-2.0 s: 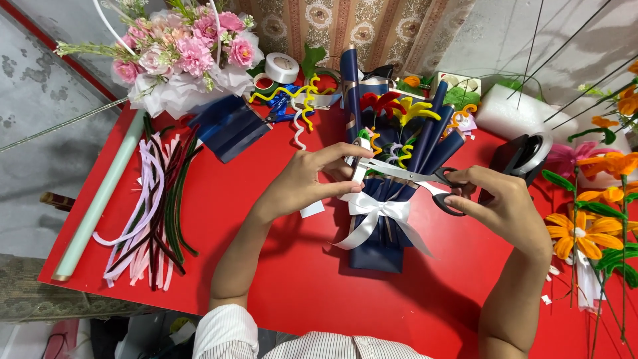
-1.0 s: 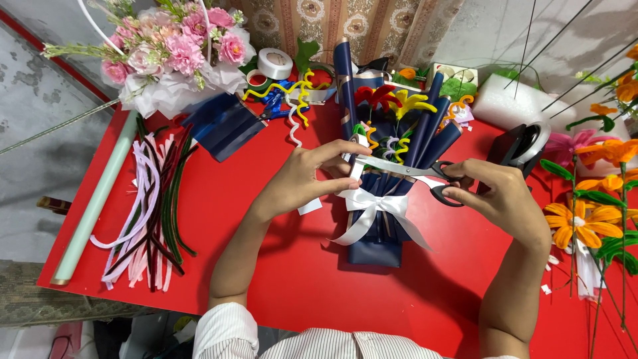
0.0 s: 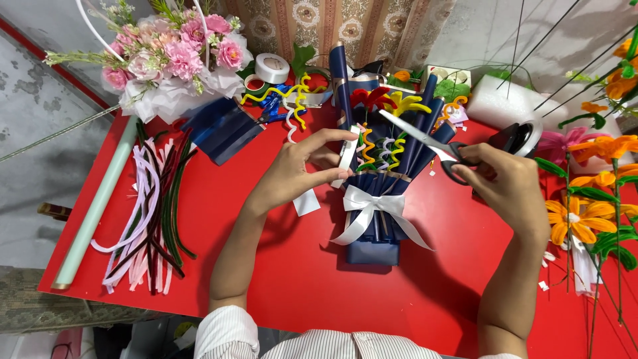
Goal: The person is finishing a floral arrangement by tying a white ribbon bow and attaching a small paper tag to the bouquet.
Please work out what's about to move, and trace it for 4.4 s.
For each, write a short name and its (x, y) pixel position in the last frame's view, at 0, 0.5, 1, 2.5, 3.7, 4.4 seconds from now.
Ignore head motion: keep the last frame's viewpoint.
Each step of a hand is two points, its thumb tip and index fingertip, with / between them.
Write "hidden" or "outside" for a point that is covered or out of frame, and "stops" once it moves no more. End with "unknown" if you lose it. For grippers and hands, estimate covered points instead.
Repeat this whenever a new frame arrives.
black-handled scissors: (436, 146) (484, 212) (473, 199) stops
thin white tape roll: (347, 156) (339, 149) (342, 151) (343, 150) (253, 163) (254, 165)
left hand: (349, 177)/(354, 142) (344, 166)/(345, 126) (345, 169)/(351, 122) (347, 173)/(353, 121) (265, 182)/(273, 174) (307, 214)/(302, 190)
right hand: (456, 169)/(461, 160) (495, 222)/(514, 239) (481, 218)/(489, 215) (375, 138)/(375, 136) (405, 176)/(399, 178) (410, 183)/(404, 182)

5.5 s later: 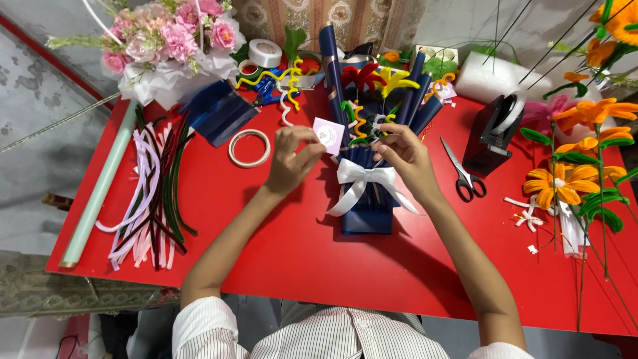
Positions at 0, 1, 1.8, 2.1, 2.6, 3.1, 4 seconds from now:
small pink and white paper tag: (328, 136) (358, 120) (360, 125) (361, 126) (362, 129) stops
left hand: (325, 147)/(324, 151) (359, 131)/(360, 130) (351, 131)/(356, 134) (353, 133)/(357, 136) (356, 139)/(359, 136) (358, 141)/(359, 138) (363, 142)/(364, 140)
right hand: (380, 148)/(380, 126) (367, 136)/(373, 111) (368, 132)/(371, 131) (364, 134)/(366, 133) (362, 136)/(365, 137) stops

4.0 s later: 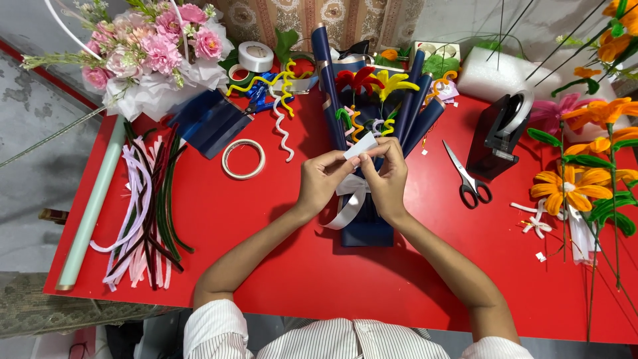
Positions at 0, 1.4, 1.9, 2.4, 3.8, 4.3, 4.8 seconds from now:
small pink and white paper tag: (361, 147) (364, 150) (361, 151) (356, 156) stops
left hand: (359, 159)/(360, 156) (359, 163)/(362, 158) (357, 159)/(357, 159) (354, 160)/(351, 163) stops

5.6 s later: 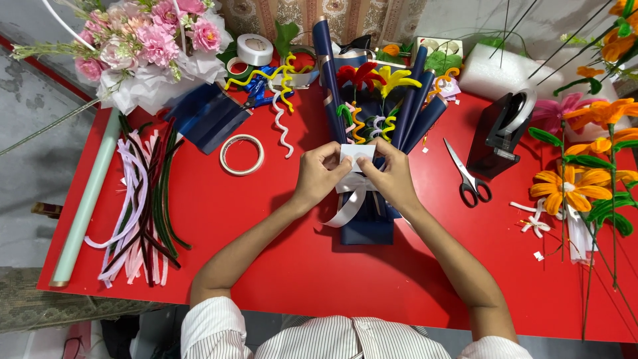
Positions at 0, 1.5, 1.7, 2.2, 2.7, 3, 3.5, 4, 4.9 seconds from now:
left hand: (351, 159)/(350, 161) (356, 156)/(359, 150) (356, 157)/(359, 156) (357, 160)/(362, 158) (356, 162)/(360, 161) stops
right hand: (359, 158)/(363, 158) (369, 148)/(370, 146) (367, 150)/(368, 148) (365, 154)/(364, 151) stops

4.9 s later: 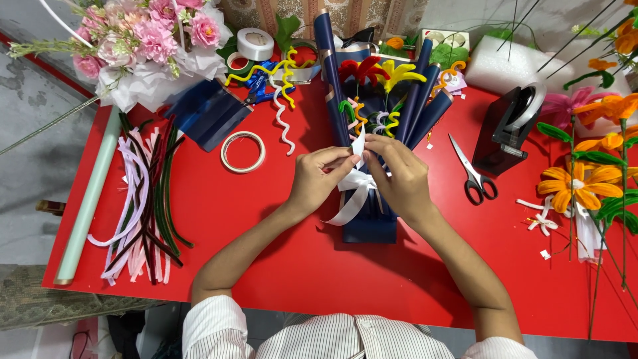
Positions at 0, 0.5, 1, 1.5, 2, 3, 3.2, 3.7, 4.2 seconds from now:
small pink and white paper tag: (358, 147) (360, 146) (359, 145) (360, 144) (361, 143) (361, 140) (351, 128) (332, 109) (342, 114)
left hand: (357, 157)/(358, 157) (359, 159)/(360, 156) (360, 154)/(361, 154) (355, 152)/(358, 158) (355, 152)/(357, 158) (347, 146)/(351, 150) (339, 133)/(343, 137) (318, 116)/(325, 119) (325, 122)/(333, 124)
right hand: (365, 149)/(364, 147) (366, 148)/(368, 151) (368, 145)/(368, 149) (374, 144)/(372, 148) (368, 147)/(370, 145) (379, 140)/(380, 142) (386, 134)/(386, 135) (416, 130)/(418, 130) (448, 164)/(448, 162)

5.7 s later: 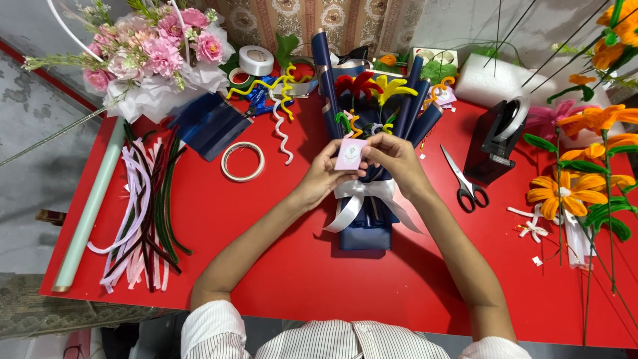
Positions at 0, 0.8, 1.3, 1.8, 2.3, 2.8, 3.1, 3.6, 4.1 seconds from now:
small pink and white paper tag: (350, 155) (365, 159) (369, 161) (372, 164) (369, 174) (371, 184) (372, 186) (395, 189) (395, 193)
left hand: (353, 165)/(353, 139) (360, 174)/(360, 141) (364, 177)/(362, 142) (365, 181)/(366, 147) (364, 191)/(363, 157) (368, 201)/(364, 167) (370, 204)/(365, 168) (351, 215)/(351, 184) (343, 216)/(343, 181)
right hand: (363, 150)/(363, 145) (380, 155)/(379, 152) (378, 183)/(389, 139) (381, 183)/(390, 151) (379, 191)/(383, 159) (381, 201)/(383, 168) (383, 201)/(386, 170) (405, 206)/(408, 178) (407, 210)/(405, 182)

